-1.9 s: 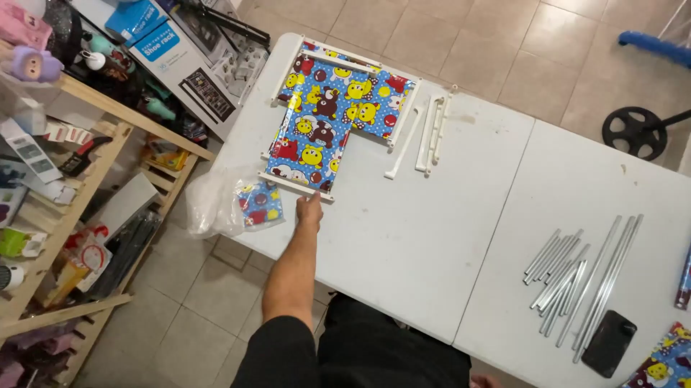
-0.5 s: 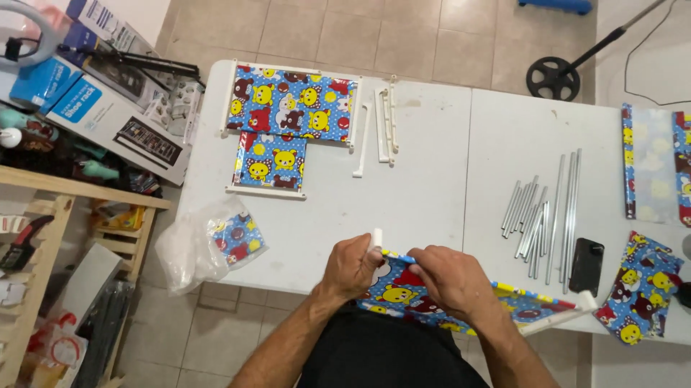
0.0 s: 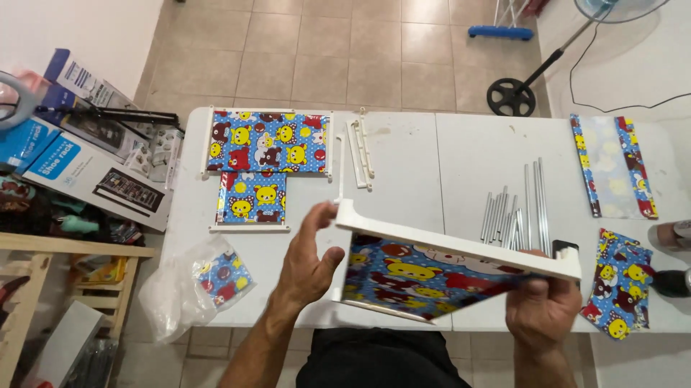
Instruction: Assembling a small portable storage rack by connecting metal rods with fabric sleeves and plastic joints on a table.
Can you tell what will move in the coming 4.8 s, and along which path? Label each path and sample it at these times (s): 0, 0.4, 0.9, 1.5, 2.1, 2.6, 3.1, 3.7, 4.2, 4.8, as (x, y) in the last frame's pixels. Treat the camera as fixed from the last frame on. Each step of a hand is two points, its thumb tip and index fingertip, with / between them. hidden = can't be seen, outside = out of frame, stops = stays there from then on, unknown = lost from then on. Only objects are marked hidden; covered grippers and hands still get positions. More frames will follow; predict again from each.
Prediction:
blue cartoon-print fabric sleeve: (432, 280) (408, 285) (302, 327) (296, 327) (369, 274) (364, 264) (370, 316) (366, 317) (356, 276) (346, 297)
white plastic end bracket: (453, 244) (443, 253) (435, 332) (438, 286) (441, 238) (454, 286) (467, 330) (468, 322) (425, 227) (445, 275)
white plastic end bracket: (380, 309) (318, 314) (241, 319) (264, 311) (293, 279) (320, 251) (265, 274) (263, 273) (267, 280) (273, 289)
left hand: (338, 253)/(332, 205) (381, 279)/(381, 264) (426, 338)/(414, 327) (413, 367)/(401, 362) (416, 227)/(409, 203) (429, 269)/(434, 257) (436, 273)/(424, 275) (431, 276)/(420, 274) (394, 188)/(395, 200) (430, 280)/(422, 278)
right hand: (537, 280)/(535, 257) (481, 272)/(508, 232) (421, 334)/(426, 332) (407, 369)/(423, 373) (432, 309)/(432, 291) (440, 265)/(442, 259) (440, 276)/(440, 275) (432, 288)/(447, 255) (440, 304)/(438, 278) (427, 274)/(425, 248)

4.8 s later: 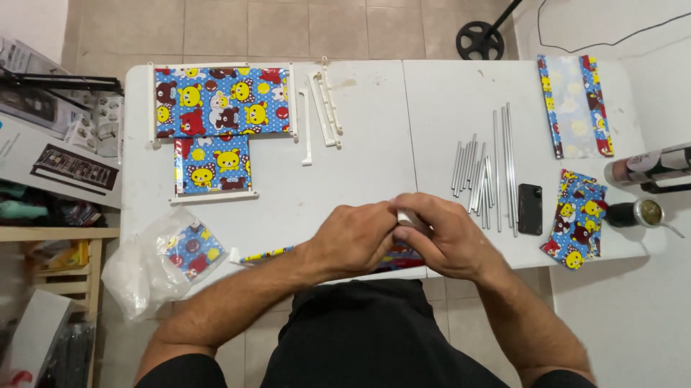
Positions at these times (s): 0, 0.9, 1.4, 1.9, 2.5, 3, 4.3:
blue cartoon-print fabric sleeve: (313, 257) (320, 269) (290, 250) (289, 247) (369, 258) (436, 261) (431, 235)
white plastic end bracket: (412, 224) (428, 263) (412, 257) (412, 257) (490, 252) (446, 214) (339, 121)
white plastic end bracket: (233, 258) (222, 253) (220, 240) (219, 238) (293, 226) (348, 254) (366, 239)
left hand: (398, 231)/(391, 229) (404, 241)/(390, 245) (401, 260)/(387, 252) (398, 258)/(384, 250) (357, 216)/(345, 227) (428, 244)/(408, 252) (288, 172)/(294, 173)
right hand: (393, 225)/(390, 198) (396, 247)/(406, 240) (397, 252)/(402, 252) (398, 253)/(406, 253) (508, 222)/(515, 221) (461, 237)/(459, 233) (497, 237)/(488, 236)

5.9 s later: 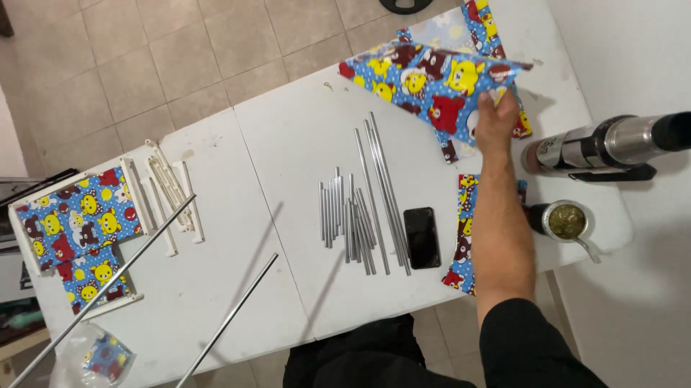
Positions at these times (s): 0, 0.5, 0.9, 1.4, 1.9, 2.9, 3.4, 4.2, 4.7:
blue cartoon-print fabric sleeve: (437, 88) (462, 82) (455, 82) (465, 80) stops
white plastic end bracket: hidden hidden hidden (204, 311) (183, 380) outside (230, 362) (179, 332) (200, 335)
long metal rod: hidden hidden hidden (318, 302) outside (421, 329) (399, 230) (377, 223) (377, 223)
long metal rod: hidden hidden hidden (286, 369) outside outside (339, 344) (287, 377) outside
right hand: (476, 85)/(473, 78) (494, 133)/(499, 129) (470, 152)/(487, 150) (292, 307)/(315, 305) outside (410, 298)/(411, 299) (386, 221)/(392, 208) (294, 369)/(310, 377) (271, 384)/outside

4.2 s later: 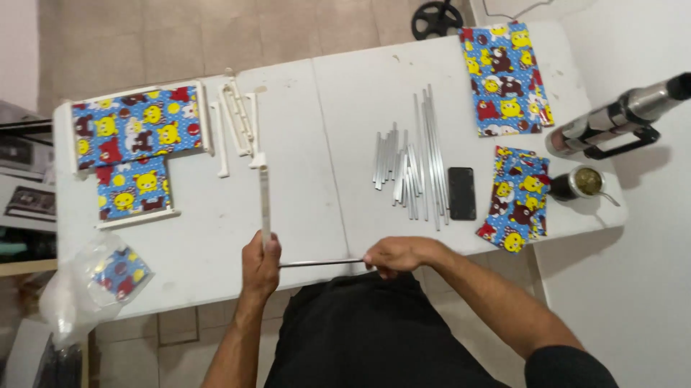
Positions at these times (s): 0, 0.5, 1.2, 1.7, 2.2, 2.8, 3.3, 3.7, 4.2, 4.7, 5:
white plastic end bracket: (265, 207) (279, 219) (251, 175) (139, 230) (279, 258) (234, 168) (235, 126) stops
long metal rod: (362, 261) (332, 277) (336, 265) (462, 195) (436, 160) hidden hidden hidden hidden hidden hidden
blue cartoon-print fabric shelf panel: (138, 127) (138, 127) (138, 127) (138, 127) (138, 127) (138, 127) (138, 127) (123, 139) (148, 119) (253, 127) (190, 242)
white plastic end bracket: (204, 116) (204, 116) (204, 116) (204, 116) (204, 116) (204, 116) (204, 116) (187, 127) (164, 179) (293, 238) (367, 215)
left hand: (273, 237)/(279, 252) (250, 251)/(250, 239) (237, 231)/(233, 234) (175, 254)/(187, 272) (285, 295)/(279, 316) (247, 193)/(235, 192) (197, 188)/(199, 187) (175, 150)/(185, 156) (156, 182)/(157, 181) (250, 216)/(252, 216) (325, 243)/(326, 232)
right hand: (367, 256)/(374, 274) (340, 272)/(364, 293) (331, 259)/(357, 277) (458, 204)/(456, 204) (423, 171)/(430, 161) (285, 286)/(277, 272) (90, 278)/(107, 278) (57, 212)/(83, 235) (261, 220)/(263, 214) (277, 291)/(286, 271) (368, 222)/(366, 191)

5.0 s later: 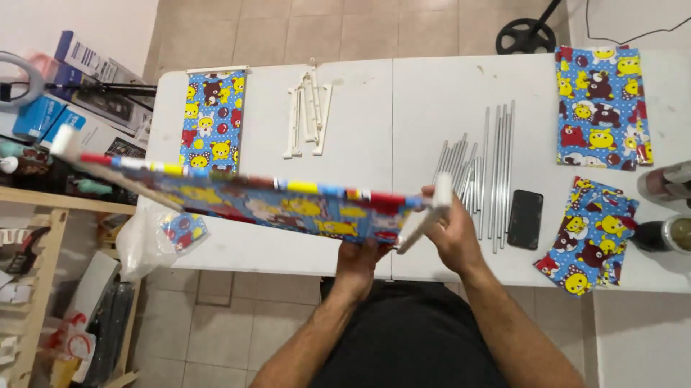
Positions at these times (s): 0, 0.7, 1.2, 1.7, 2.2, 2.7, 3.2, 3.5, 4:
blue cartoon-print fabric shelf panel: (259, 203) (358, 250) (322, 302) (322, 290) (339, 245) (320, 226) (305, 283) (303, 279) (303, 263)
white plastic end bracket: (425, 213) (459, 272) (424, 304) (429, 308) (423, 245) (422, 207) (426, 319) (428, 325) (418, 296)
left hand: (375, 234)/(377, 224) (432, 324)/(423, 318) (412, 314)/(394, 312) (411, 322)/(389, 325) (409, 277)/(395, 284) (387, 203)/(373, 174) (411, 314)/(395, 305) (410, 320)/(394, 313) (406, 287)/(393, 294)
right hand: (424, 221)/(427, 191) (423, 276)/(443, 270) (404, 312)/(415, 307) (399, 319)/(426, 313) (439, 216)/(431, 199) (401, 210)/(400, 158) (403, 325)/(404, 313) (407, 330)/(430, 319) (403, 308)/(410, 297)

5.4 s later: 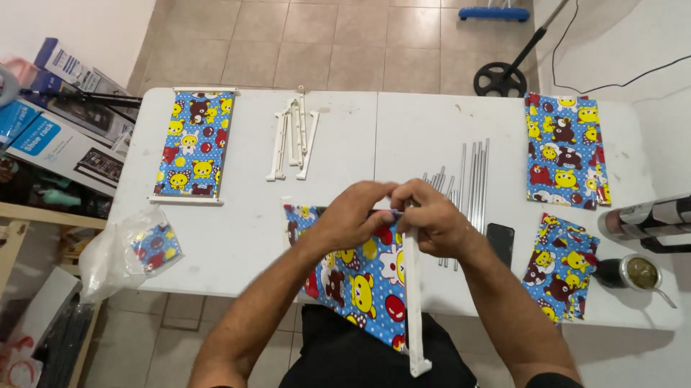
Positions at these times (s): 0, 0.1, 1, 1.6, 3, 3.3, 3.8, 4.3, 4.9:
blue cartoon-print fabric shelf panel: (354, 269) (352, 257) (302, 277) (301, 278) (294, 305) (287, 313) (298, 318) (258, 286) (241, 279)
white plastic end bracket: (412, 291) (412, 276) (401, 277) (400, 283) (396, 302) (396, 347) (416, 344) (386, 201) (277, 133)
left hand: (401, 214)/(402, 187) (392, 203)/(390, 198) (388, 280)/(378, 287) (383, 286)/(374, 292) (384, 313)/(368, 312) (388, 340)/(367, 335) (347, 321)/(337, 321) (215, 288)/(203, 304) (237, 270)/(225, 279)
right hand: (401, 223)/(399, 236) (411, 201)/(392, 199) (379, 276)/(395, 280) (377, 278)/(392, 287) (388, 314)/(386, 313) (387, 345)/(400, 341) (418, 351)/(425, 343) (413, 218)/(416, 220) (294, 209)/(293, 198)

